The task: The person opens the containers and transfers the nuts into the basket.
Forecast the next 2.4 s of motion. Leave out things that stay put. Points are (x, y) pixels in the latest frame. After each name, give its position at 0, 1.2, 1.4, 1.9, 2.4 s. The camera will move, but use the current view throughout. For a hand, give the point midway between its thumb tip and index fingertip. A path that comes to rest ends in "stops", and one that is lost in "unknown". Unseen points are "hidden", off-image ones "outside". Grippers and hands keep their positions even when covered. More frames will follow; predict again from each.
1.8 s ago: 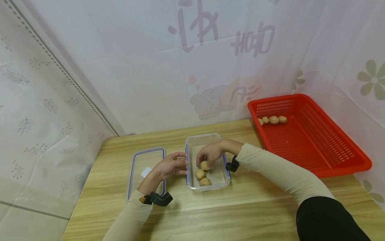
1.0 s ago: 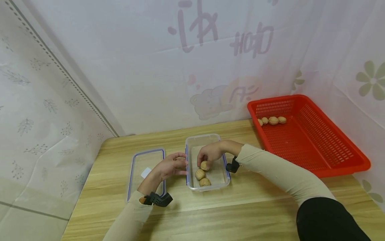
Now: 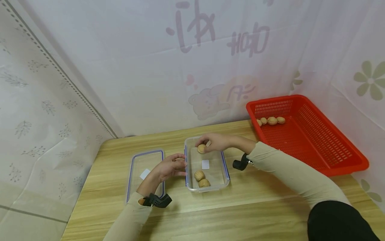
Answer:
light brown walnut: (202, 149) (227, 121) (234, 116) (253, 113) (264, 114)
right hand: (194, 150) (221, 119) (228, 115) (248, 111) (259, 111)

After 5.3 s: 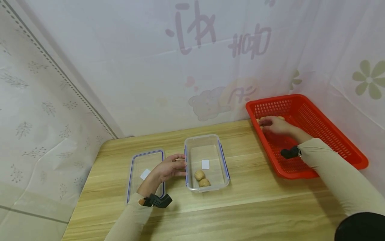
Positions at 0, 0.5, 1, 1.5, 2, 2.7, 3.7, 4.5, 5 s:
right hand: (256, 125) (257, 117) (251, 120) (242, 125) (229, 132) (207, 143) (193, 152) (192, 171) (193, 177)

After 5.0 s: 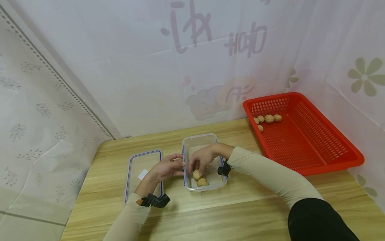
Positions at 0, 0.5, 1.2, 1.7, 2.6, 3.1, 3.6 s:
light brown walnut: (197, 175) (197, 175) (196, 165) (197, 148) (222, 124) (239, 118) (256, 114)
right hand: (191, 177) (190, 178) (189, 168) (191, 149) (216, 124) (234, 117) (249, 113)

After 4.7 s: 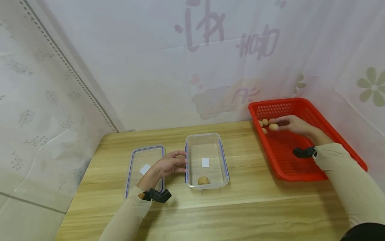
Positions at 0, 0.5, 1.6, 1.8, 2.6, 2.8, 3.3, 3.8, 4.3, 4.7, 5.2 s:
right hand: (269, 126) (266, 130) (266, 127) (266, 124) (265, 117) (260, 119) (246, 125) (230, 133) (211, 144) (200, 157) (196, 171)

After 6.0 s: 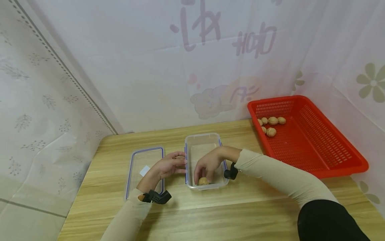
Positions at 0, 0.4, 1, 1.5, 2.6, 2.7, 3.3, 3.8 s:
light brown walnut: (204, 181) (204, 181) (204, 181) (204, 178) (219, 140) (222, 136) (244, 122) (259, 117)
right hand: (199, 185) (199, 187) (199, 185) (198, 179) (213, 139) (217, 136) (240, 120) (255, 115)

